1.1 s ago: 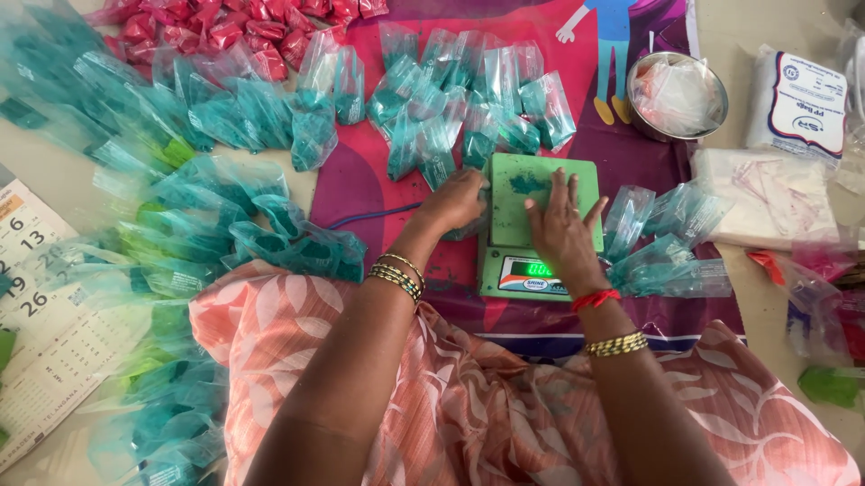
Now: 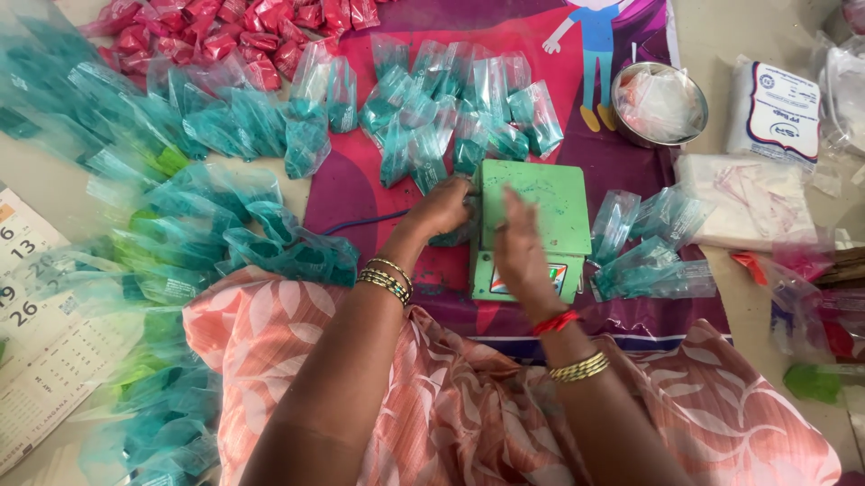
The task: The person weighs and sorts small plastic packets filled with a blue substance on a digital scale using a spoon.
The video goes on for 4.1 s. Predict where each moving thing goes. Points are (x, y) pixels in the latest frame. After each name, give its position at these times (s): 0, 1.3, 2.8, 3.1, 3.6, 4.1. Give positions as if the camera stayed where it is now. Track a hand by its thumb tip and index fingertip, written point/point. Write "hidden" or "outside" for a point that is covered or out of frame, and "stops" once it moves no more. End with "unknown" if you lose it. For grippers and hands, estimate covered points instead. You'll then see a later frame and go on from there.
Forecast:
small clear packet of teal powder: (456, 228) (445, 228) (452, 236) (452, 233) (496, 229) (565, 188)
left hand: (470, 207)/(473, 192) (444, 216)/(458, 200) (435, 229)/(451, 215) (438, 234)/(442, 215) (424, 204)/(429, 192) (430, 209)/(431, 197)
right hand: (502, 227)/(509, 190) (586, 246)/(582, 226) (472, 276)/(460, 263) (460, 269)/(452, 259) (524, 213)/(516, 212) (574, 201)/(565, 196)

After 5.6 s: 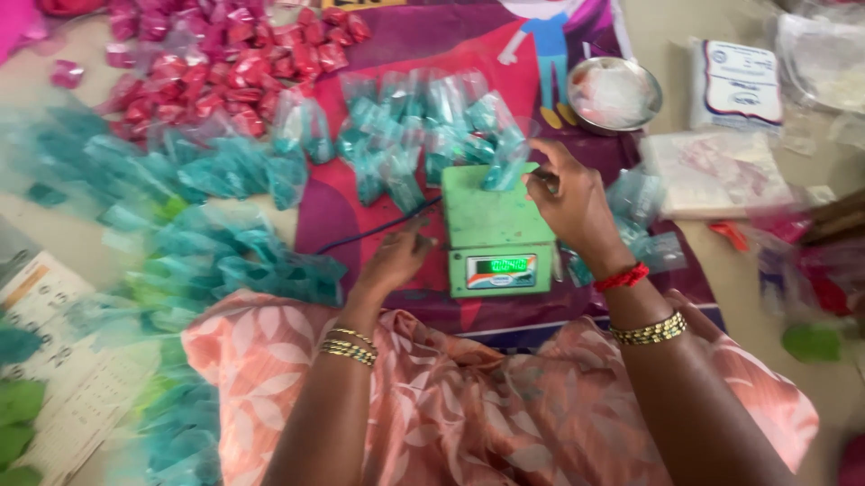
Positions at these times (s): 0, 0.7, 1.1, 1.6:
small clear packet of teal powder: (507, 166) (366, 196) (298, 218) (317, 218)
left hand: (434, 240)/(425, 218) (463, 275)/(459, 262) stops
right hand: (530, 178)/(535, 145) (374, 189)/(383, 190) (305, 193)/(299, 188) (330, 186)/(327, 189)

